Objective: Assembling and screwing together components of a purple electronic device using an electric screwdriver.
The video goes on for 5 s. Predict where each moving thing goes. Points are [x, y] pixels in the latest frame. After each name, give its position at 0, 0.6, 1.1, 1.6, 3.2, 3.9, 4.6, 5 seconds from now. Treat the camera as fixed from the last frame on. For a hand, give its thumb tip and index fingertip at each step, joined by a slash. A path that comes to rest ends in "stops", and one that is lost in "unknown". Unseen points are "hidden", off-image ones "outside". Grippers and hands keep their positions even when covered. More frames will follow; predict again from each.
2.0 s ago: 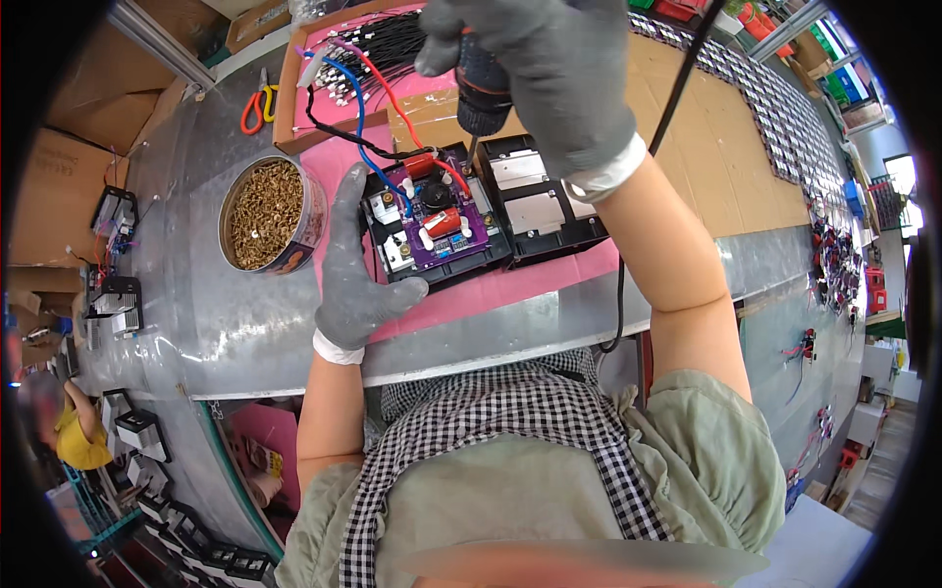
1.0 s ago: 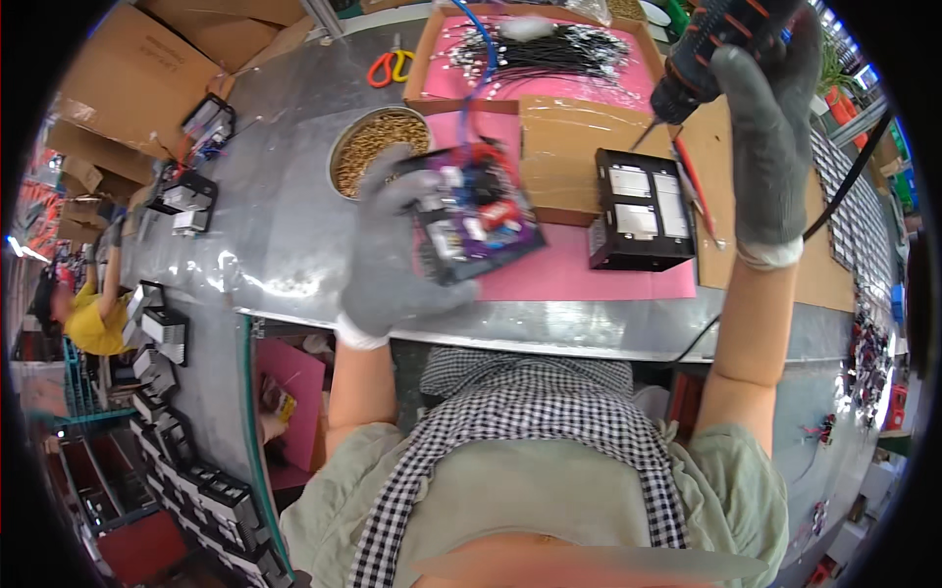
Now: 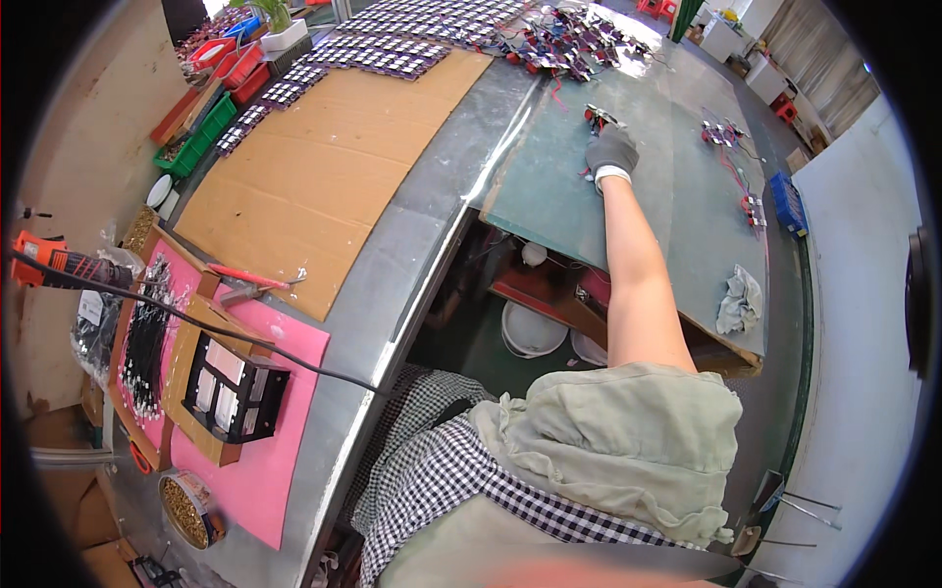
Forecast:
purple circuit board with red and blue wires: [599, 119] [271, 252] [165, 538] [156, 525] [158, 550] [139, 527] [168, 477] [183, 436]
left hand: [196, 556]/[180, 566] [321, 424]/[217, 431] [209, 490]/[134, 468] [204, 494]/[153, 459] [106, 498]/[87, 485] [170, 557]/[133, 447] [228, 472]/[178, 420] [206, 438]/[159, 403]
right hand: [592, 140]/[613, 130] [390, 300]/[378, 273] [221, 541]/[123, 522] [205, 533]/[192, 540] unknown

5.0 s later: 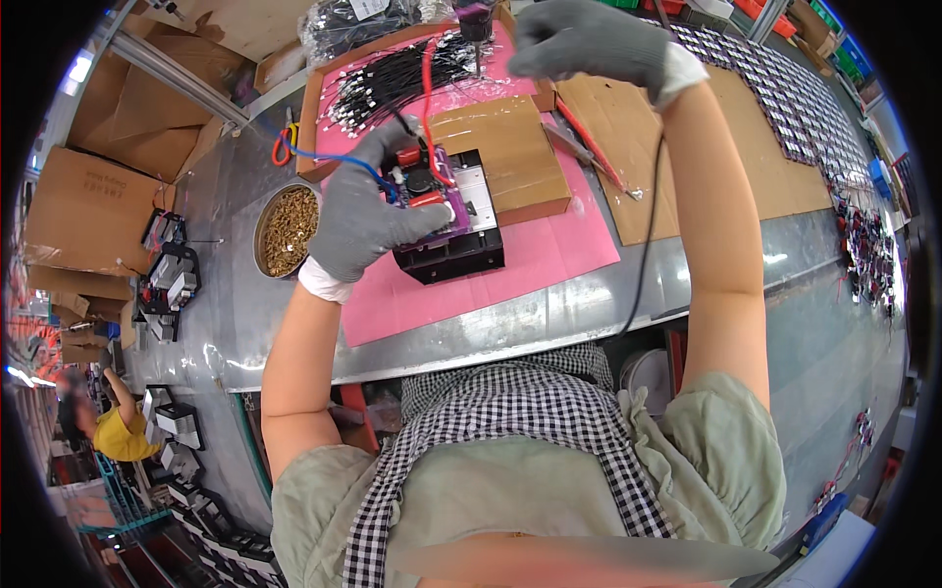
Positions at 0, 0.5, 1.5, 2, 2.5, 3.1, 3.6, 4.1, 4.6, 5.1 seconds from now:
orange and black electric screwdriver: [474, 18] [543, 19] [309, 171] [327, 163] [488, 72] [468, 84] [462, 76] [480, 46] [313, 159] [255, 199]
purple circuit board with red and blue wires: [427, 188] [447, 210] [447, 210] [447, 210] [448, 198] [454, 197] [445, 204] stops
brass screw: hidden hidden hidden [389, 261] [452, 180] [465, 170] [455, 178] hidden hidden hidden
left hand: [449, 216]/[417, 133] [297, 215]/[292, 188] [346, 258]/[331, 257] [374, 281]/[336, 271] [449, 242]/[384, 148] [471, 230]/[439, 151] [361, 198]/[348, 163] [283, 228]/[278, 220] [319, 241]/[311, 224] [352, 275]/[327, 239]
right hand: [510, 59]/[538, 57] outside [322, 86]/[286, 156] [206, 122]/[165, 73] outside [393, 5]/outside [399, 4]/outside outside [179, 129]/[208, 39] [169, 179]/[174, 170]

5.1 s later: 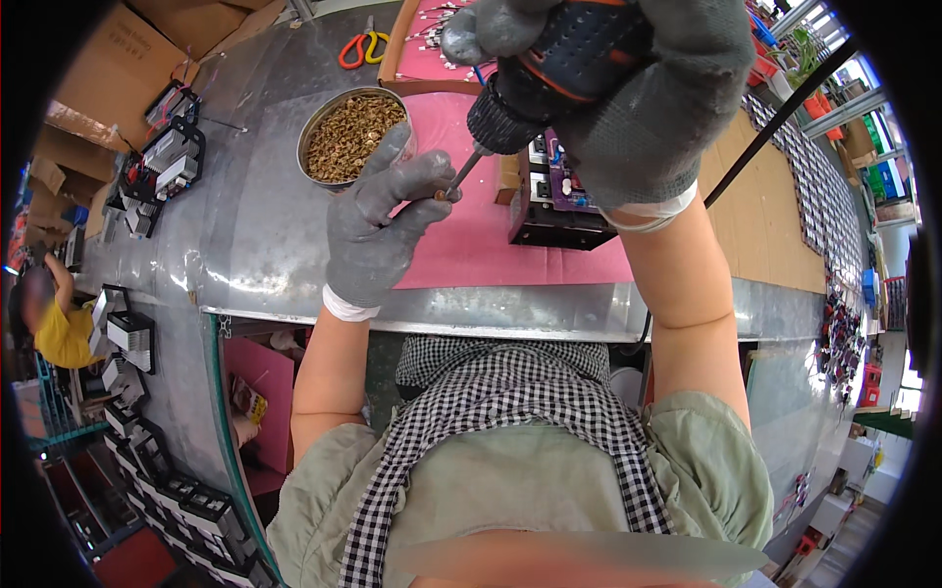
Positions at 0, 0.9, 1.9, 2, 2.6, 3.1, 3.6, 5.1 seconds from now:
orange and black electric screwdriver: [574, 62] [606, 48] [598, 64] [611, 74] [721, 141] [716, 130] [725, 142] [727, 109]
black housing with aluminium heatsinks: [559, 203] [574, 196] [582, 209] [582, 209] [582, 209] [570, 203] stops
purple circuit board with red and blue wires: [568, 176] [568, 176] [568, 176] [568, 176] [568, 176] [575, 174] [581, 176] [589, 180]
brass screw: [445, 194] [561, 137] hidden hidden hidden hidden hidden hidden
brass screw: hidden hidden hidden hidden [501, 214] [675, 203] [693, 204] [647, 201]
left hand: [446, 210]/[444, 157] [540, 211]/[547, 106] [359, 141]/[353, 133] [372, 135]/[366, 125] [508, 232]/[512, 185] [537, 236]/[546, 194] [541, 236]/[548, 200] [338, 142]/[337, 127]
right hand: outside outside outside outside [819, 62]/outside [752, 52]/[736, 19] [789, 128]/[769, 23] [831, 83]/outside

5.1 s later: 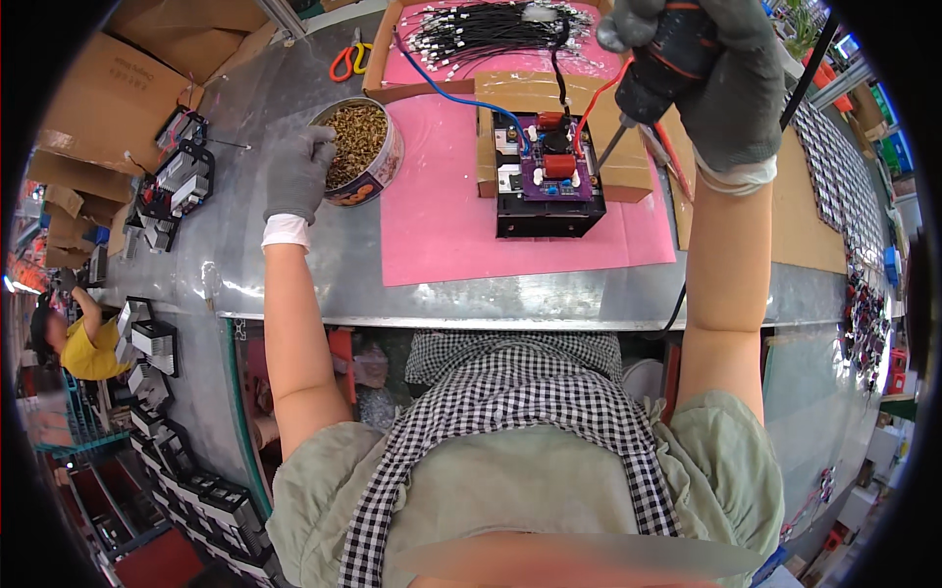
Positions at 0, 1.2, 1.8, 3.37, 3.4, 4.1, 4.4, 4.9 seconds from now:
orange and black electric screwdriver: [670, 59] hidden [823, 91] [637, 63] [638, 61] [543, 15] [555, 35] [523, 88]
black housing with aluminium heatsinks: [548, 185] [548, 185] [548, 185] [548, 185] [548, 185] [543, 207] [543, 206] [551, 203]
brass screw: hidden [467, 199] [695, 141] hidden hidden hidden hidden [510, 188]
left hand: [334, 152]/[332, 138] [478, 219]/[427, 161] [541, 66]/[553, 65] [478, 152]/[504, 143] [478, 150]/[504, 144] [514, 228]/[537, 159] [516, 229]/[535, 160] [517, 201]/[518, 171]

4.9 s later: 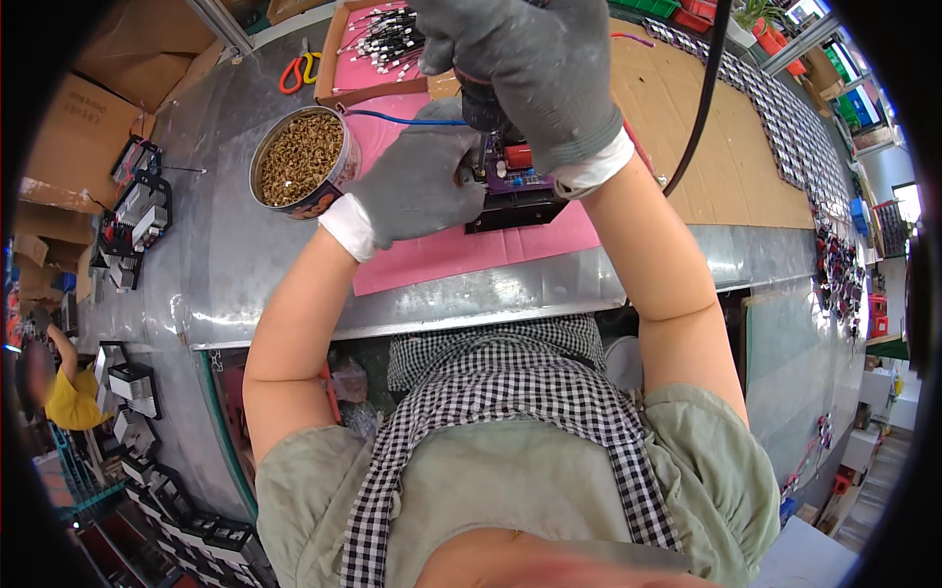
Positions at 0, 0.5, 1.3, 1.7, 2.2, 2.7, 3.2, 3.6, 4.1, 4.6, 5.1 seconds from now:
orange and black electric screwdriver: [486, 73] [484, 95] [462, 20] [463, 12] [469, 18] [626, 18] [614, 10] [596, 15] [660, 35] [675, 51] outside
black housing with aluminium heatsinks: [515, 191] [512, 191] [513, 168] [512, 164] [515, 163] [509, 164] [513, 160] [512, 160] [509, 162] [510, 168] [204, 259]
purple circuit board with red and blue wires: [517, 162] [517, 162] [516, 148] [519, 149] [519, 148] [516, 148] [517, 148] [517, 148] [515, 148] [516, 151] [208, 234]
left hand: [481, 193]/[478, 163] [475, 202]/[476, 171] [502, 222]/[447, 103] [506, 227]/[450, 104] [508, 222]/[455, 104] [494, 218]/[446, 108] [495, 224]/[443, 111] [497, 227]/[447, 110] [498, 215]/[447, 107] [490, 226]/[461, 117] [284, 260]/[185, 247]
right hand: outside [394, 2]/outside outside outside outside outside outside outside outside outside [653, 160]/[676, 124]

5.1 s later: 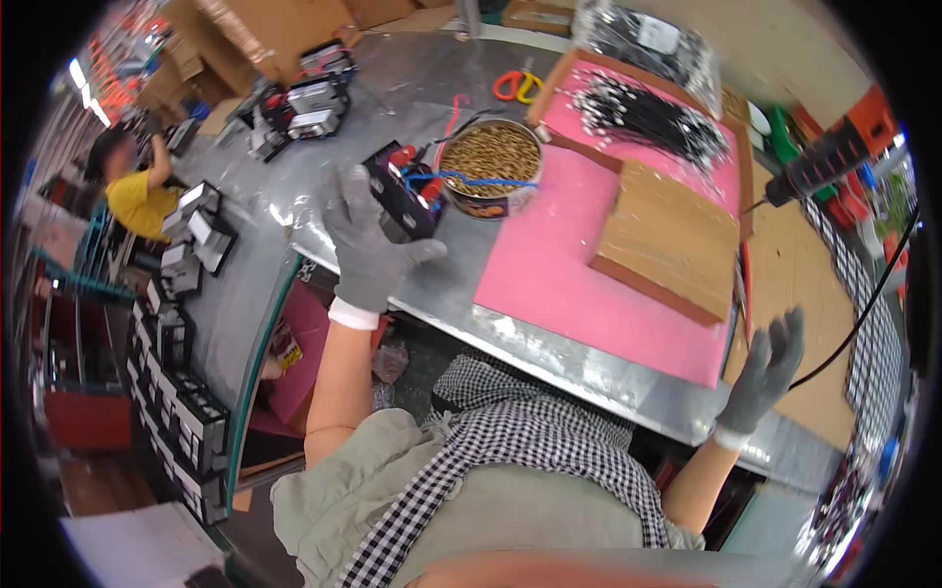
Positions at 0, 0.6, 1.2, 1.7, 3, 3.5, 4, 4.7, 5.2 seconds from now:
black housing with aluminium heatsinks: [400, 194] [348, 105] [398, 67] stops
purple circuit board with red and blue wires: [418, 176] [358, 98] [404, 73] stops
pair of black housings with heatsinks: [196, 254] [196, 254] [203, 253] [224, 262] [218, 227] [644, 325] [620, 326] [683, 349] [658, 341]
purple board strip with white components: hidden hidden hidden hidden hidden hidden hidden [845, 366] [645, 220]
left hand: [442, 238]/[368, 167] [351, 133]/[293, 130] [205, 264]/[186, 264] [261, 253]/[235, 247] [211, 241]/[187, 229] [647, 324]/[665, 261] [632, 339]/[642, 249] [697, 346]/[716, 284] [668, 261]/[654, 232]
right hand: [764, 332]/[795, 311] [724, 362]/[738, 341] [723, 346]/[742, 335] [722, 340]/[735, 330] [717, 349]/[729, 331] [725, 417]/[738, 409] [850, 382]/[845, 378] [854, 393]/[840, 383] [734, 282]/[745, 273]

